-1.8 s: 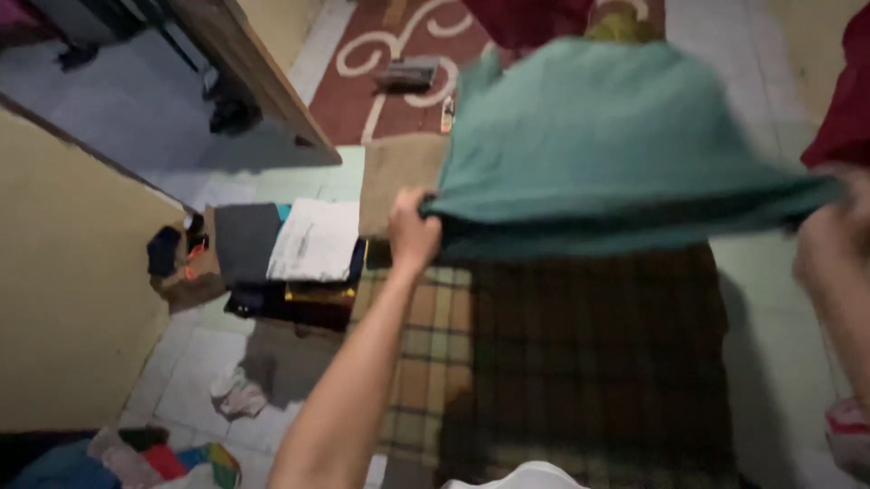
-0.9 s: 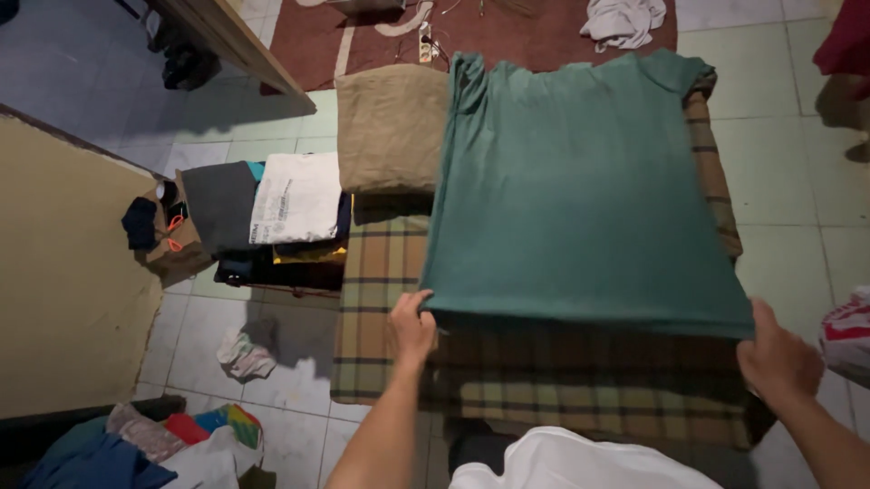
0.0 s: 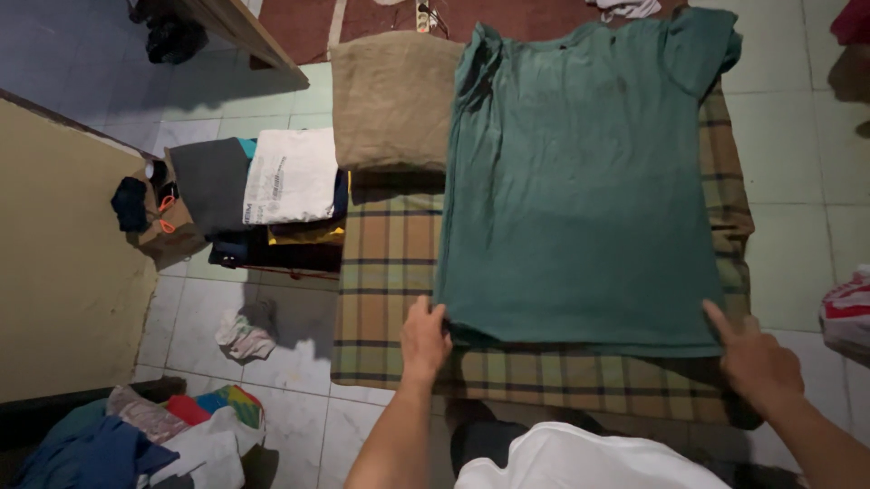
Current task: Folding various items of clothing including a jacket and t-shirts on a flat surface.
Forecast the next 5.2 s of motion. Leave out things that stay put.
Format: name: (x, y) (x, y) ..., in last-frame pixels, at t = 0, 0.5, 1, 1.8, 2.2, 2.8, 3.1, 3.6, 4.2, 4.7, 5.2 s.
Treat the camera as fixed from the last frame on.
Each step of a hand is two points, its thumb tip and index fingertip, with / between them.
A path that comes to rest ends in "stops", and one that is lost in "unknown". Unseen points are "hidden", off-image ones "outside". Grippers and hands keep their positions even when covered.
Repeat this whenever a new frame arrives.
green t-shirt: (585, 190) (579, 195) (580, 214) (579, 224) (581, 225) (579, 222) (580, 217) (588, 151) (574, 143) (580, 149) (594, 245)
left hand: (443, 333)/(443, 311) (426, 345)/(419, 340) (425, 361)/(409, 340) (465, 339)/(454, 301) (447, 337)/(432, 324) (437, 332)/(432, 323) (425, 297)/(428, 291) (432, 194)/(424, 182) (448, 249)/(428, 228) (449, 249)/(446, 245) (419, 317)/(425, 328)
right hand: (733, 356)/(715, 308) (726, 374)/(727, 354) (710, 389)/(720, 357) (625, 347)/(615, 306) (661, 342)/(704, 308) (694, 349)/(713, 358) (718, 315)/(728, 317) (749, 173)/(768, 155) (674, 236)/(715, 200) (705, 223)/(712, 226) (732, 331)/(757, 326)

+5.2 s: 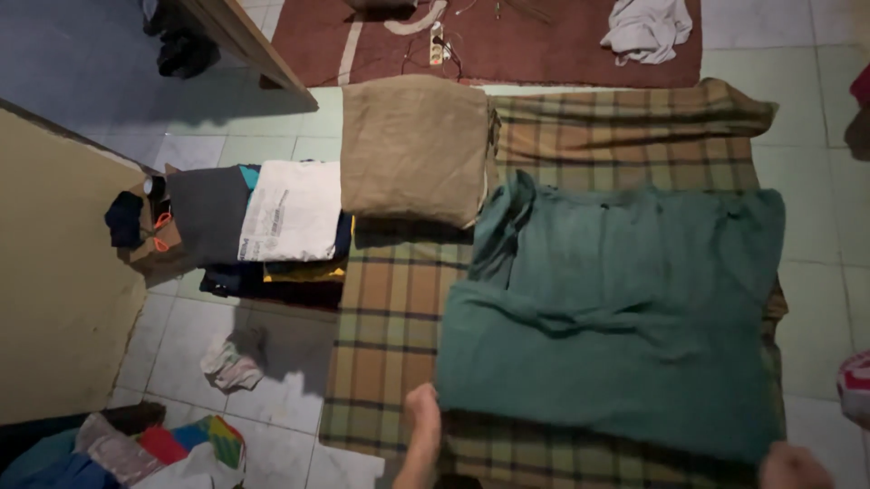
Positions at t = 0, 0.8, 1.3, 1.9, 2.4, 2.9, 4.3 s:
green t-shirt: (618, 315) (617, 305) (618, 283) (629, 290) (614, 285) stops
left hand: (431, 380)/(436, 390) (507, 315)/(501, 300) (488, 244)/(476, 222) (465, 245)/(450, 236) (467, 246)/(444, 235) (484, 240)/(469, 237) (468, 260)/(456, 246)
right hand: (764, 420)/(792, 416) (653, 330)/(654, 303) (695, 255)/(717, 231) (765, 223)/(802, 219) (668, 242)/(671, 220) (731, 217)/(746, 214) (550, 268)/(551, 262)

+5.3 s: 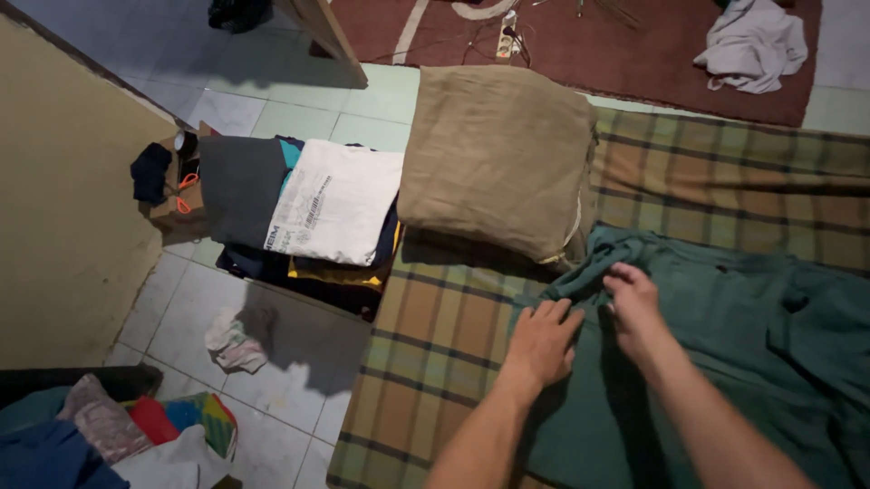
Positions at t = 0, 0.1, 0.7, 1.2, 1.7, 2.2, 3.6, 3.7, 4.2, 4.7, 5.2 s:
green t-shirt: (707, 364) (712, 362) (693, 357) (695, 369) (679, 363) (677, 345) (660, 420) (657, 430) (654, 436) (656, 429) (649, 429)
left hand: (570, 350)/(582, 315) (572, 345)/(584, 303) (576, 331)/(562, 298) (536, 320)/(529, 310) (563, 279)/(567, 234) (561, 253)/(579, 187) (507, 391)/(513, 380) (508, 417)/(512, 401) (510, 371)/(490, 370) (520, 387)/(485, 377) (500, 393)/(479, 383)
right hand: (607, 278)/(612, 263) (609, 262)/(627, 249) (601, 268)/(613, 259) (605, 346)/(614, 328) (706, 306)/(722, 267) (756, 290)/(803, 222) outside/(802, 459) outside/(800, 477) (792, 478)/outside outside outside

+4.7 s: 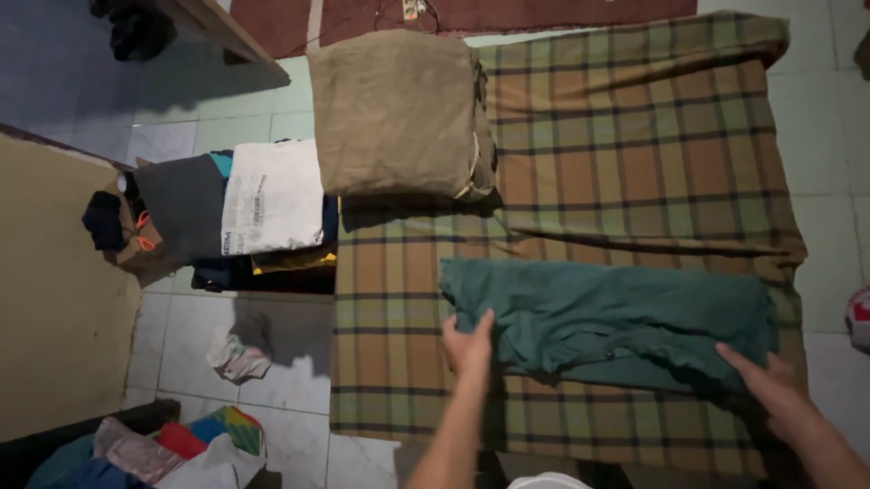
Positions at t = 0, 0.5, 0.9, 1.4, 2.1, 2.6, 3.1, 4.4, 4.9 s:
green t-shirt: (608, 323) (606, 327) (607, 338) (614, 345) (608, 328) (612, 323) (602, 322) (614, 344) (611, 332)
left hand: (486, 316)/(456, 317) (472, 327)/(453, 325) (490, 343)/(462, 331) (478, 347)/(451, 315) (563, 309)/(560, 272) (545, 286)/(524, 256) (539, 309)/(525, 277) (455, 328)/(451, 328) (522, 357)/(485, 384)
right hand: (723, 349)/(729, 353) (713, 371)/(728, 360) (707, 372)/(739, 365) (754, 386)/(790, 387) (608, 316)/(608, 277) (685, 309)/(717, 277) (627, 336)/(639, 299) (746, 373)/(769, 378) (640, 301)/(653, 264)

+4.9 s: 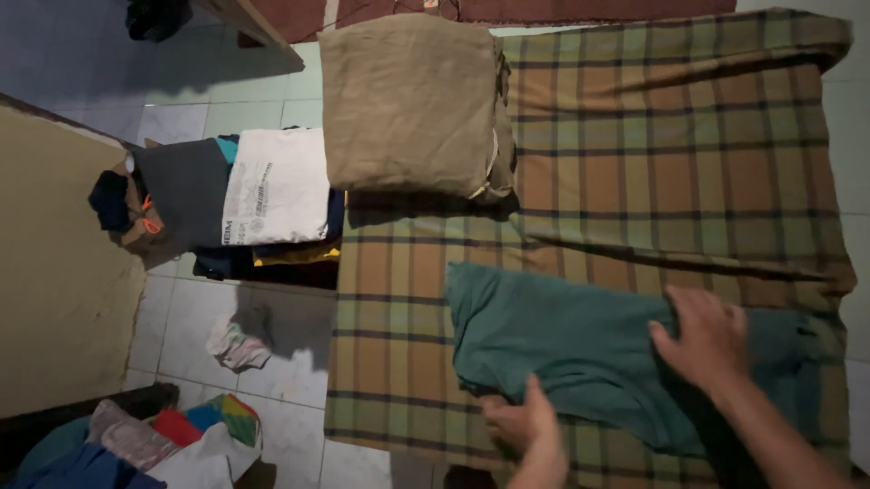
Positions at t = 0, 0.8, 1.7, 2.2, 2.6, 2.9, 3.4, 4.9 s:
green t-shirt: (625, 356) (618, 369) (652, 380) (625, 315) (638, 229) (587, 324) (592, 339) (617, 394)
left hand: (528, 375)/(485, 400) (538, 361)/(527, 347) (589, 354)/(585, 337) (593, 261)/(522, 208) (578, 242)/(523, 178) (548, 422)/(538, 393) (546, 369)/(521, 344) (565, 329)/(561, 334)
right hand: (659, 325)/(677, 287) (669, 345)/(657, 345) (720, 302)/(704, 288) (742, 243)/(727, 220) (721, 235)/(758, 173) (658, 415)/(653, 393) (644, 379)/(663, 366) (683, 322)/(691, 310)

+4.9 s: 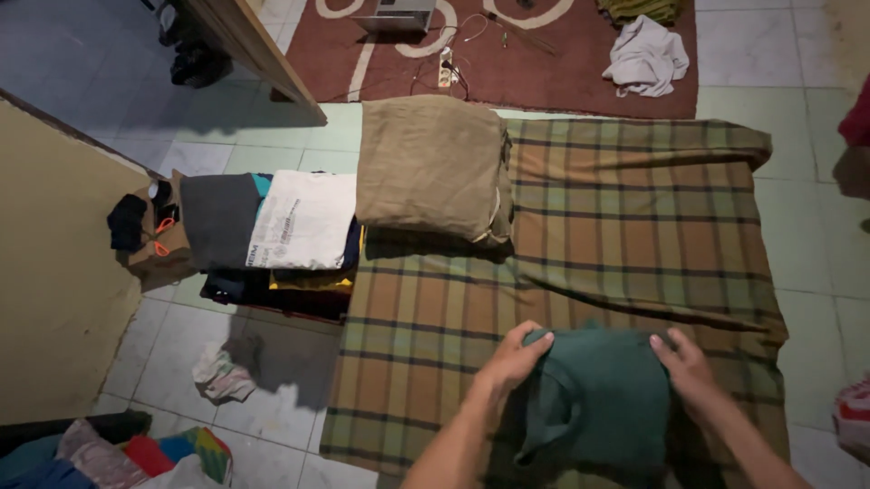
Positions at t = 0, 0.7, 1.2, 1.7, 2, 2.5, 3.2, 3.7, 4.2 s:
green t-shirt: (595, 401) (573, 373) (585, 371) (593, 383) (594, 392) (606, 385) (658, 330) (607, 354) (605, 349)
left hand: (551, 336)/(548, 342) (579, 385)/(576, 348) (529, 362)/(504, 333) (577, 375)/(532, 372) (581, 420)/(571, 439) (577, 403)/(561, 401) (607, 344)/(605, 313) (558, 347)/(540, 337) (544, 292)/(535, 289)
right hand: (653, 342)/(661, 334) (584, 384)/(589, 346) (641, 369)/(668, 341) (597, 337)/(604, 302) (605, 350)/(619, 317) (653, 373)/(662, 378) (708, 358)/(692, 336) (646, 375)/(690, 359) (664, 319)/(679, 312)

